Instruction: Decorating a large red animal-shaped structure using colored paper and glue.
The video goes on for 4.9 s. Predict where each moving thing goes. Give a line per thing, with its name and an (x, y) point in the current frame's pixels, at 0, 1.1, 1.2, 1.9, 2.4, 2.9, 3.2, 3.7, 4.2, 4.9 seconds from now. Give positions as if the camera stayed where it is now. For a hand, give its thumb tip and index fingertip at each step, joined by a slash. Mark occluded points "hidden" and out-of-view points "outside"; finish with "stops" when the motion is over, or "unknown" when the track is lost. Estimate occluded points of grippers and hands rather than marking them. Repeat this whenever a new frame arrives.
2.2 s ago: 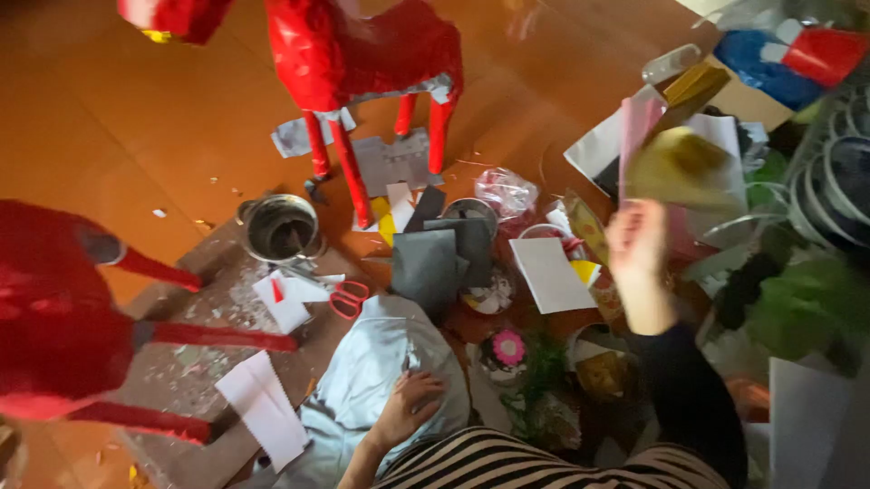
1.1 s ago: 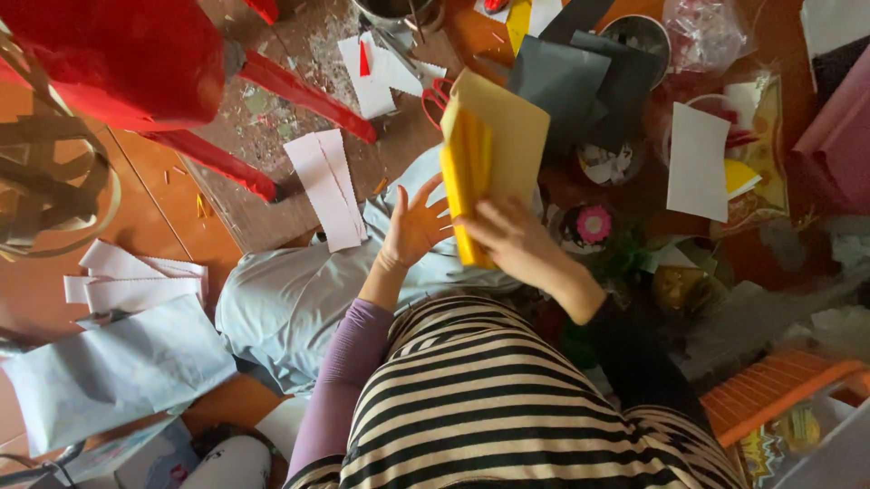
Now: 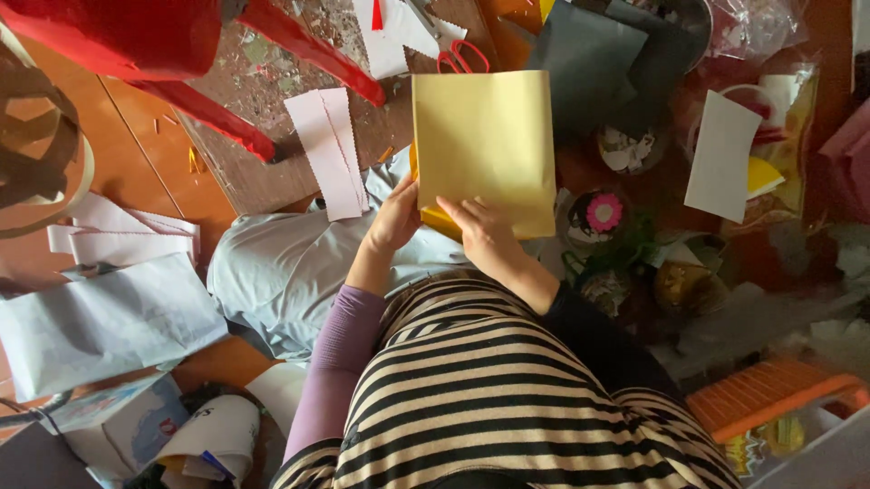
gold foil paper sheets with pale yellow backing: (483, 152) (496, 223) (498, 225) (533, 202) (526, 192) (470, 178) (469, 182) (458, 158) (461, 161) (339, 202)
red-handled scissors: (447, 45) (447, 45) (447, 45) (447, 45) (447, 45) (447, 45) (447, 45) (447, 45) (447, 45) (444, 26)
left hand: (419, 177)/(432, 161) (462, 231)/(465, 197) (472, 230)/(475, 196) (481, 237)/(485, 225) (472, 235)/(479, 233) (430, 232)/(441, 234) (430, 234)/(442, 233) (429, 227)/(440, 220) (424, 234)/(433, 229) (308, 239)/(310, 227)
right hand: (468, 221)/(440, 195) (486, 194)/(480, 157) (481, 177)/(483, 157) (489, 118)/(491, 114) (488, 90)/(494, 89) (452, 206)/(461, 172) (504, 140)/(519, 102) (489, 201)/(498, 164) (516, 182)/(517, 192) (460, 31)/(462, 40)

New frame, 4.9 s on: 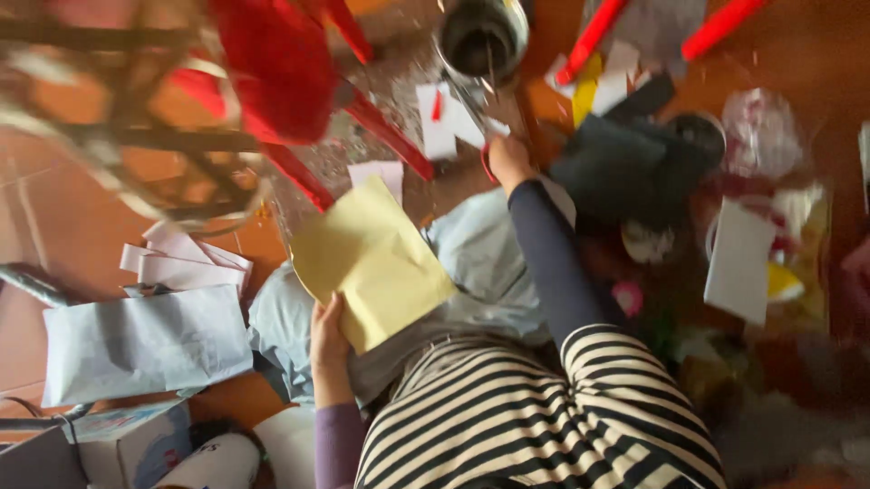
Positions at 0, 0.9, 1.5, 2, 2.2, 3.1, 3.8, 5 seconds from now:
gold foil paper sheets with pale yellow backing: (370, 264) (339, 216) (306, 238) (286, 251) (270, 249) (270, 248) (268, 259) (308, 256)
red-handled scissors: (484, 136) (482, 268) (403, 373) (398, 376) (398, 387) (390, 404) (386, 400) (420, 357)
left hand: (336, 293)/(339, 282) (319, 278)/(315, 263) (285, 311)/(285, 296) (271, 324)/(266, 303) (266, 315)/(267, 294) (272, 312)/(270, 295) (265, 316)/(263, 298) (275, 321)/(274, 303)
right hand: (494, 141)/(494, 147) (490, 281)/(484, 260) (419, 373)/(411, 343) (426, 369)/(410, 345) (443, 375)/(413, 354) (437, 385)/(410, 372) (433, 382)/(411, 370) (466, 336)/(432, 336)

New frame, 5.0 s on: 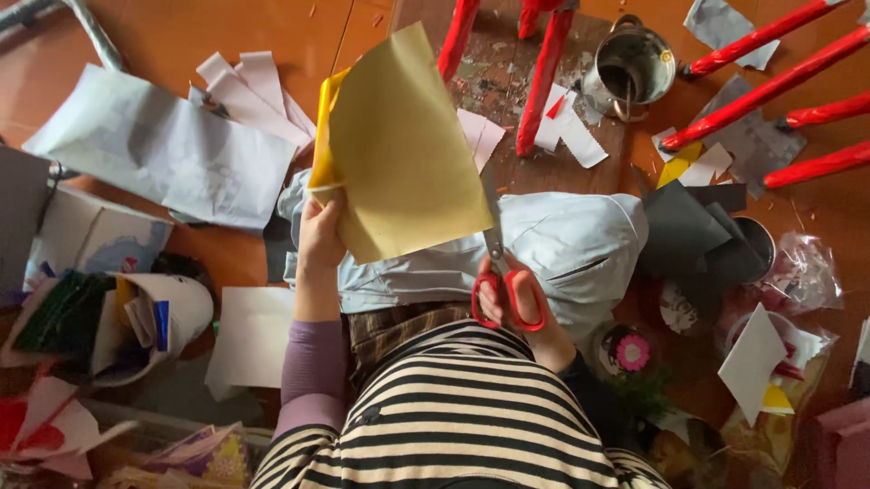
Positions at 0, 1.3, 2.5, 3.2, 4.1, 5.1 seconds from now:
gold foil paper sheets with pale yellow backing: (398, 152) (354, 115) (358, 118) (398, 147) (418, 180) (437, 201)
red-handled scissors: (499, 265) (479, 285) (480, 293) (504, 278) (504, 264) (526, 247)
left hand: (337, 191)/(344, 176) (323, 178)/(328, 157) (327, 179)/(334, 163) (340, 183)/(346, 166) (356, 198)/(365, 191) (371, 212)/(380, 202)
right hand: (529, 277)/(482, 271) (500, 303)/(461, 295) (505, 301)/(457, 304) (544, 285)/(473, 292) (523, 284)/(493, 251) (541, 267)/(520, 208)

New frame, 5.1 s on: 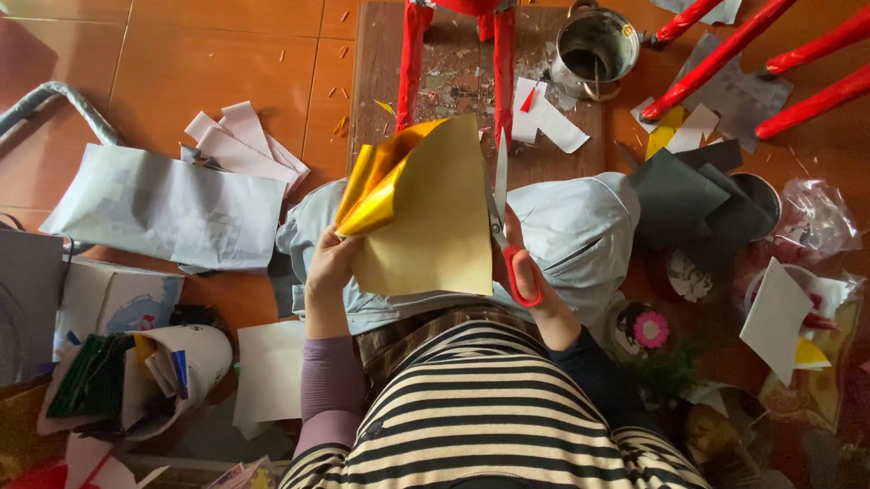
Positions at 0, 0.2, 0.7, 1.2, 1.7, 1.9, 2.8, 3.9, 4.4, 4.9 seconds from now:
gold foil paper sheets with pale yellow backing: (421, 211) (425, 215) (427, 219) (363, 164) (373, 165) (383, 165) (403, 170) (458, 222) (522, 243) (494, 224)
red-handled scissors: (506, 238) (508, 238) (511, 231) (504, 232) (447, 278) (442, 272) (447, 266) (480, 247) (546, 245) (545, 226)
left hand: (360, 232)/(367, 221) (362, 231)/(369, 221) (364, 236)/(370, 222) (324, 218)/(324, 201) (329, 213)/(329, 200) (336, 212)/(338, 200) (360, 217)/(361, 206) (420, 241)/(429, 228) (481, 247)/(493, 242) (469, 226)/(479, 221)
right hand: (520, 254)/(495, 202) (526, 253)/(501, 194) (532, 221)/(500, 195) (507, 254)/(480, 223) (434, 300)/(436, 276) (428, 293)/(430, 272) (433, 278)/(434, 273) (461, 259)/(469, 248) (531, 254)/(534, 252) (538, 230)/(525, 229)

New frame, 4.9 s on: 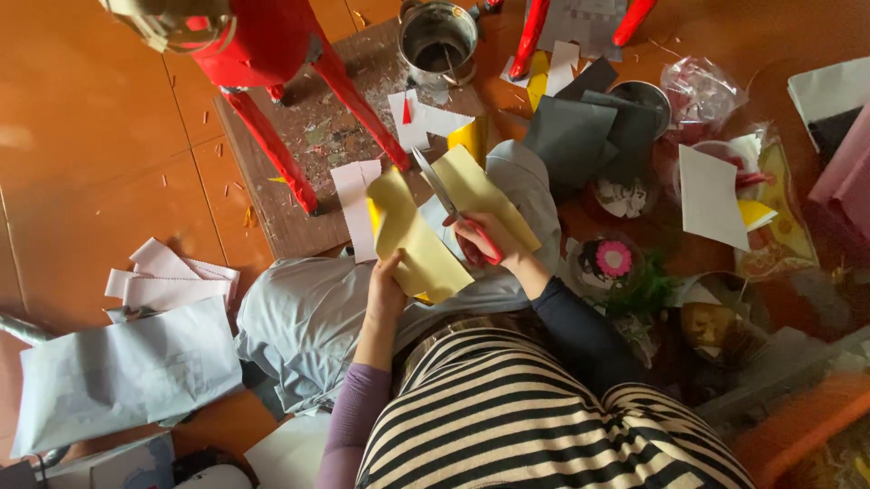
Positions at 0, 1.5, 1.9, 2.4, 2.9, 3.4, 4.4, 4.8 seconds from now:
gold foil paper sheets with pale yellow backing: (421, 238) (399, 218) (396, 220) (421, 242) (450, 251) (451, 246) (469, 255) (472, 261)
red-handled scissors: (459, 217) (561, 274) (545, 290) hidden hidden hidden hidden hidden
left hand: (399, 252)/(407, 242) (378, 226)/(384, 215) (375, 223)/(381, 209) (400, 243)/(405, 233) (417, 248)/(425, 240) (418, 247)/(424, 239) (432, 256)/(422, 226) (434, 264)/(435, 239)
right hand: (455, 224)/(445, 228) (547, 269)/(547, 271) (544, 317)/(546, 318) (544, 307)/(550, 295) (503, 260)/(489, 240) (493, 233)/(478, 221) (479, 243)/(466, 234) (460, 251)/(461, 237)

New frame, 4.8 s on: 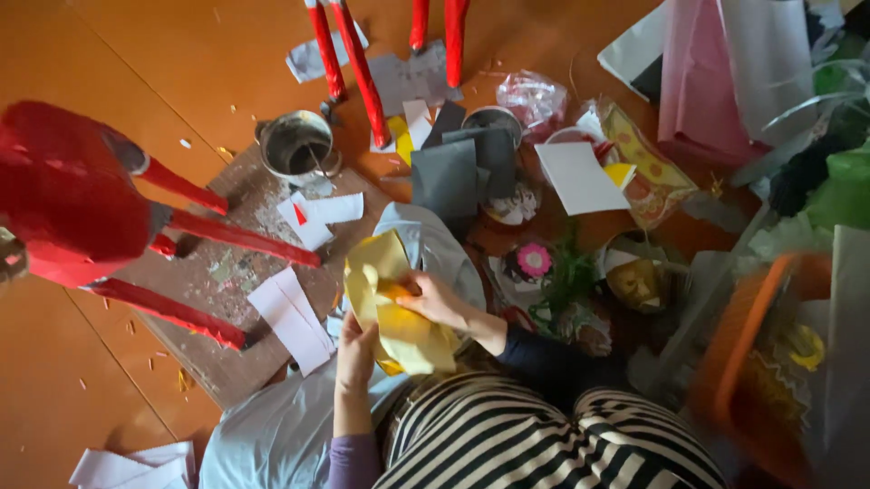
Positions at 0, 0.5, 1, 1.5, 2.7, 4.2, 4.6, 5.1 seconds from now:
gold foil paper sheets with pale yellow backing: (394, 306) (509, 198) (547, 184) (551, 179) stops
gold foil strip: hidden hidden hidden (334, 290) (371, 295) (298, 307) (157, 312) (44, 285)
left hand: (377, 322)/(370, 299) (396, 317)/(399, 295) (386, 325)/(391, 304) (305, 317)/(326, 291) (351, 332)/(356, 316) (243, 358)/(256, 343) (62, 388)/(32, 370) outside
right hand: (396, 300)/(393, 286) (517, 188)/(513, 179) (550, 147)/(552, 148) (354, 299)/(338, 297) (372, 257)/(376, 252) (328, 236)/(334, 241) (207, 204)/(211, 202) (88, 151)/(123, 170)

